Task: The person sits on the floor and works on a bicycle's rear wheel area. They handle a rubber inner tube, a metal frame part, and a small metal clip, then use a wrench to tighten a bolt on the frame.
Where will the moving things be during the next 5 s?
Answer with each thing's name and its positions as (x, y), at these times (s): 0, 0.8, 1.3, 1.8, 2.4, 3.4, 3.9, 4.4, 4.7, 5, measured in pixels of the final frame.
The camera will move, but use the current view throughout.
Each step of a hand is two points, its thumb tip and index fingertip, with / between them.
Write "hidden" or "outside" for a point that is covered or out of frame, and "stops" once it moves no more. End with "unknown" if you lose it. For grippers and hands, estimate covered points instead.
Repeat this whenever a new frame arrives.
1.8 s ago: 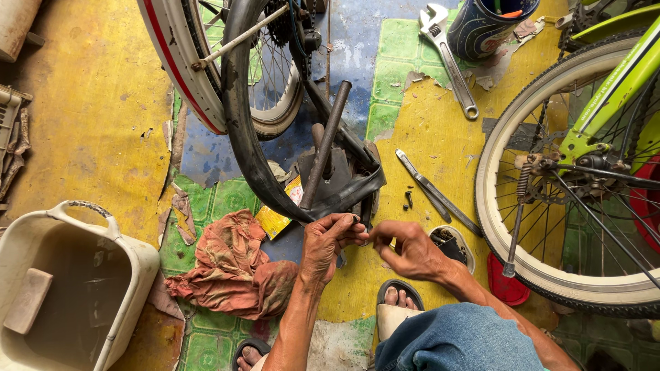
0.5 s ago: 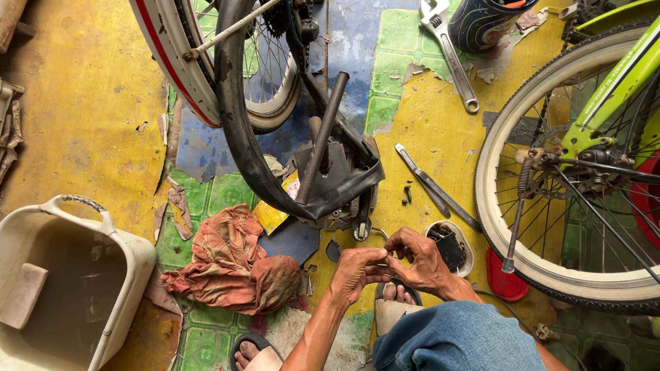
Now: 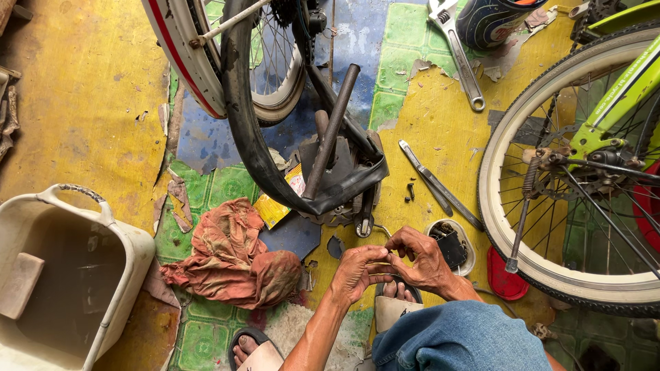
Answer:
small black rubber patch: (390, 250) (367, 229) (355, 180) (349, 188) (348, 187) (347, 190) hidden hidden hidden hidden
left hand: (381, 250)/(386, 252) (363, 235)/(368, 231) (335, 202)/(336, 200) (333, 208)/(326, 199) (332, 209)/(326, 195) (332, 212)/(328, 203) (340, 211)/(339, 205) (330, 192)/(333, 192) (336, 191)/(325, 188) (333, 194)/(318, 188)
right hand: (387, 256)/(389, 248) (373, 236)/(370, 229) (355, 181)/(356, 176) (353, 186)/(353, 180) (353, 193)/(354, 185) (354, 194)/(357, 188) (350, 160)/(350, 154) (354, 156)/(356, 150) stops

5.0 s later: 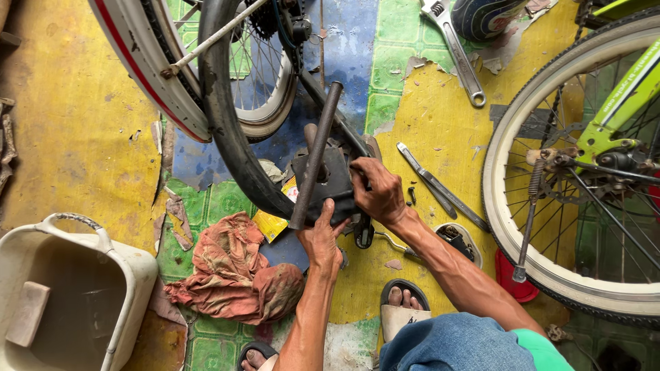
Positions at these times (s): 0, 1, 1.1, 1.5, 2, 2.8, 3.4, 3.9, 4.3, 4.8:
left hand: (331, 204)/(317, 197) (328, 213)/(318, 192) (325, 211)/(317, 193) (333, 211)/(323, 194) (321, 202)/(321, 191) (330, 216)/(331, 211) (333, 219)/(336, 212) (329, 224)/(335, 214) stops
right hand: (353, 171)/(354, 162) (342, 159)/(342, 149) (345, 159)/(345, 149) (358, 158)/(360, 150) (362, 173)/(363, 165) (351, 190)/(351, 181) (357, 189)/(356, 180) (350, 194)/(349, 186) (349, 198)/(345, 189) (344, 200)/(345, 191)

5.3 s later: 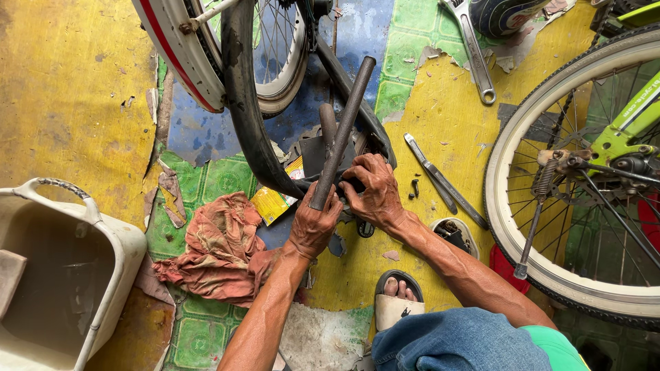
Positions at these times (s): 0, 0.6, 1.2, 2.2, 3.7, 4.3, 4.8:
left hand: (331, 206)/(335, 199) (331, 208)/(335, 202) (331, 202)/(335, 197) (329, 204)/(337, 192) (327, 207)/(336, 202) (326, 200)/(331, 196) (318, 190)/(325, 184)
right hand: (344, 185)/(348, 176) (343, 188)/(338, 179) (352, 181)/(352, 173) (348, 183)/(346, 174) (362, 160)/(360, 156) (364, 162)/(370, 155) (356, 154)/(365, 150)

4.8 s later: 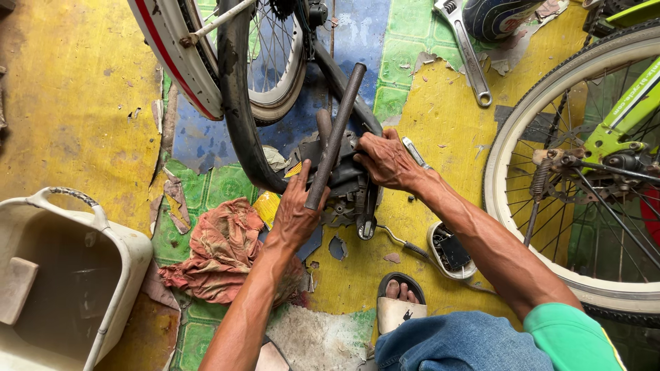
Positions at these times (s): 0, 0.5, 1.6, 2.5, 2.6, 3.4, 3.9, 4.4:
right hand: (355, 158)/(363, 154) (349, 164)/(352, 138) (368, 169)/(353, 164) (366, 183)/(362, 179) (368, 183)/(362, 179) (375, 168)/(368, 163) (362, 162)/(358, 161) (367, 177)/(363, 174)

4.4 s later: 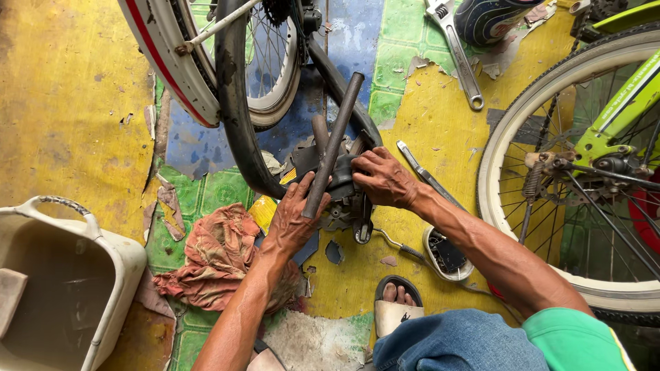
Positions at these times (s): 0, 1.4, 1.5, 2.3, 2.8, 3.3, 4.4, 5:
old clothes iron with black handle: (363, 206) (363, 206) (362, 204) (389, 238) (373, 218) (363, 232) stops
yellow and blue printed foil sachet: (266, 209) (266, 209) (266, 209) (266, 209) (266, 209) (266, 209) (266, 209) (317, 248)
left hand: (321, 203)/(327, 183) (310, 207)/(325, 192) (310, 207)/(325, 191) (306, 214)/(326, 194) (303, 202)/(324, 191) (308, 208)/(330, 187) (305, 206)/(328, 185) (299, 205)/(322, 186)
right hand: (363, 181)/(359, 178) (371, 195)/(379, 190) (364, 196)/(378, 185) (407, 242)/(406, 243) (382, 223)/(386, 216) (312, 240)/(308, 217) (372, 247)/(367, 242) (351, 248)/(345, 228)

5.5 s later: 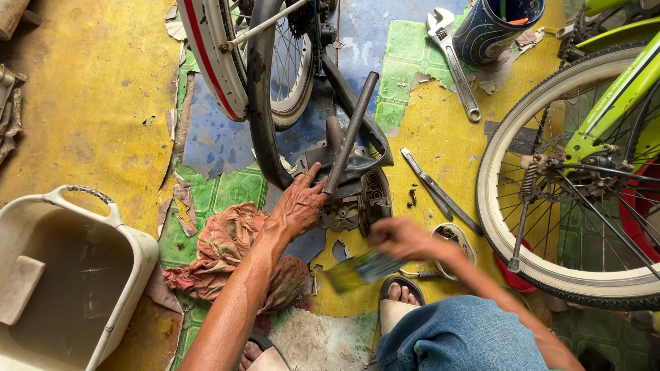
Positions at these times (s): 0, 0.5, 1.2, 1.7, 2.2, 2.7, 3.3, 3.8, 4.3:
yellow and blue printed foil sachet: (364, 268) (390, 168) (377, 169) (361, 166) (351, 165) stops
left hand: (311, 205)/(329, 192) (312, 208)/(336, 182) (311, 213)/(339, 182) (311, 213)/(337, 184) (312, 212)/(341, 180) (314, 213)/(339, 182) (316, 212)/(336, 186) (314, 213)/(335, 196) (318, 216)/(322, 204)
right hand: (383, 249)/(378, 243) (419, 159)/(418, 153) (398, 160)/(397, 153) (380, 150)/(378, 146) (357, 169)/(359, 153) (351, 182)/(343, 168) (344, 186)/(334, 174) stops

